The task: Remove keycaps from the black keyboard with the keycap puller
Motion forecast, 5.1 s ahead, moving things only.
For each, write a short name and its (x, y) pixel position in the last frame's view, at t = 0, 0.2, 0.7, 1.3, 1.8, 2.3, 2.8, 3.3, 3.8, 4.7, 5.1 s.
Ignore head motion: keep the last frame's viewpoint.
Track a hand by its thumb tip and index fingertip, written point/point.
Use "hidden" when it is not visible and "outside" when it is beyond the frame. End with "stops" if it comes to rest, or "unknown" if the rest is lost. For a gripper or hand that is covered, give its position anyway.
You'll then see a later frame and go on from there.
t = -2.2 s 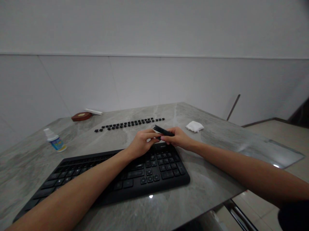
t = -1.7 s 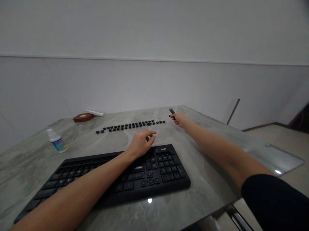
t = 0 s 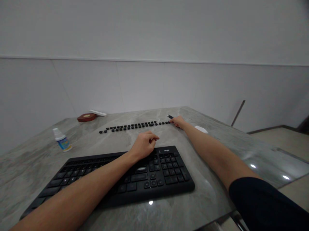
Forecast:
black handheld tool with metal tip: (171, 117) (174, 113) (190, 130) (192, 142) (195, 146) (192, 143) (193, 143) (181, 137) (176, 132) (178, 155) (178, 135)
left hand: (154, 140)/(160, 140) (153, 140)/(160, 140) (159, 149)/(167, 151) (162, 155)/(174, 160) (162, 155)/(175, 158) (161, 155)/(175, 157) (162, 154)/(174, 155) (162, 155)/(177, 154) (161, 156)/(180, 154) (160, 159)/(180, 155) (158, 158)/(182, 153)
right hand: (170, 122)/(173, 122) (172, 117)/(174, 120) (178, 130)/(178, 136) (178, 145)/(180, 147) (181, 147)/(181, 146) (177, 151)/(180, 152) (175, 152)/(184, 157) (177, 151)/(182, 155) (177, 149)/(182, 151) (183, 153)/(187, 157) (178, 151)/(181, 154)

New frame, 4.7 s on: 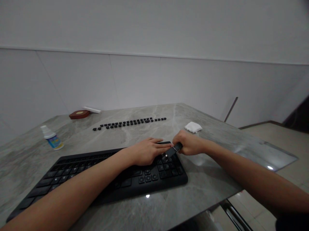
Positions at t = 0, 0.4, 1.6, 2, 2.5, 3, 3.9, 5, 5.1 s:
black handheld tool with metal tip: (172, 151) (173, 131) (172, 129) (176, 131) (174, 128) (173, 130) (183, 127) (190, 120) (190, 119)
black keycap: hidden hidden hidden hidden hidden hidden (168, 137) (161, 135) (162, 133)
left hand: (155, 154)/(175, 150) (153, 154)/(176, 149) (170, 155)/(178, 150) (172, 152)/(177, 153) (173, 149)/(175, 152) (172, 148)/(179, 148) (164, 138)/(167, 138) (166, 138)/(166, 130) (166, 137)/(164, 132)
right hand: (177, 149)/(182, 152) (172, 146)/(176, 149) (173, 146)/(177, 147) (173, 146)/(179, 149) (172, 145)/(177, 146) (171, 145)/(177, 148) (168, 133)/(169, 138) (175, 129)/(174, 124) (176, 129)/(175, 125)

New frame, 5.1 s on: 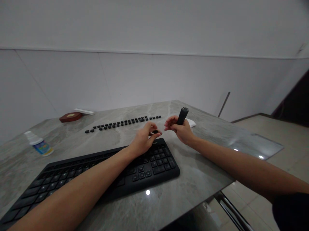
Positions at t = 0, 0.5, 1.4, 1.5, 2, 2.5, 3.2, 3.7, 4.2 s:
black keyboard: (106, 176) (106, 176) (106, 176) (106, 176) (106, 176) (106, 176) (106, 176) (124, 142) (122, 139)
black handheld tool with metal tip: (182, 116) (166, 130) (164, 111) (163, 112) (163, 113) (170, 94) (161, 135) (172, 117) (176, 115)
black keycap: (155, 132) (157, 135) (164, 116) stops
left hand: (159, 135)/(158, 130) (158, 135)/(157, 136) (155, 139)/(158, 138) (155, 139)/(158, 138) (155, 139)/(157, 139) (116, 134)/(109, 143) (67, 157)/(40, 182) (78, 141)/(76, 143) (70, 140)/(67, 139)
right hand: (170, 127)/(168, 122) (157, 137)/(158, 135) (163, 116)/(163, 115) (163, 116)/(163, 115) (163, 117)/(164, 116) (166, 97)/(164, 100) (159, 140)/(164, 145) (170, 120)/(171, 122) (171, 119)/(173, 118)

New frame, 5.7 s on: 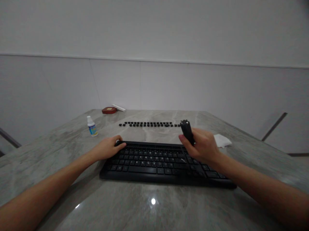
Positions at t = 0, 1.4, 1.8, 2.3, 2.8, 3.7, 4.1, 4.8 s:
black handheld tool with metal tip: (187, 132) (132, 155) (130, 160) (131, 160) (130, 166) (132, 160) (131, 161) (134, 149)
small metal prying tool: hidden hidden (114, 156) (117, 155) (109, 151) (105, 146) (106, 146) (108, 146)
left hand: (126, 143)/(123, 143) (112, 158)/(113, 158) (110, 159)/(111, 160) (111, 157)/(112, 157) (111, 155)/(110, 154) (111, 153)/(110, 154) (112, 153)/(113, 154) (114, 149)/(115, 153)
right hand: (180, 136)/(186, 142) (120, 160)/(117, 154) (120, 163)/(115, 158) (122, 162)/(119, 155) (121, 164)/(116, 156) (124, 162)/(120, 156) (124, 162)/(120, 156) (125, 153)/(124, 151)

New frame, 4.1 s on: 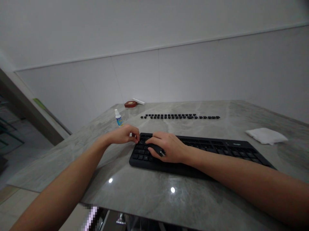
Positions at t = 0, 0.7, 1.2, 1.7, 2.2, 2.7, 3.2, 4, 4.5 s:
black handheld tool with metal tip: (157, 150) (158, 139) (157, 143) (158, 137) (158, 136) (159, 137) (159, 138) (157, 141) (158, 141)
right hand: (150, 150)/(147, 145) (150, 142)/(149, 140) (148, 147)/(144, 144) (148, 143)/(147, 142) (147, 143)/(148, 143) (147, 144)/(148, 144) (150, 142)/(148, 142) (147, 145)/(149, 146) (147, 145)/(149, 147)

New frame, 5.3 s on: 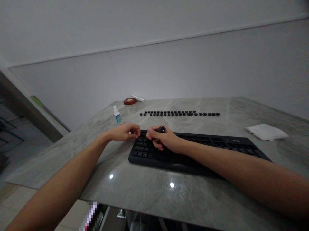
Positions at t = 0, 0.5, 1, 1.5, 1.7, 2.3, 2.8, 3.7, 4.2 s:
black handheld tool with metal tip: (160, 130) (156, 145) (154, 149) (156, 143) (157, 141) (161, 131) stops
left hand: (138, 138)/(138, 138) (138, 139)/(139, 139) (134, 135)/(137, 140) (137, 134)/(138, 139) (137, 135)/(138, 139) (140, 142)/(141, 142) stops
right hand: (146, 129)/(151, 139) (147, 147)/(147, 147) (143, 155)/(144, 154) (144, 149)/(145, 150) (143, 144)/(147, 148) (146, 133)/(150, 141) stops

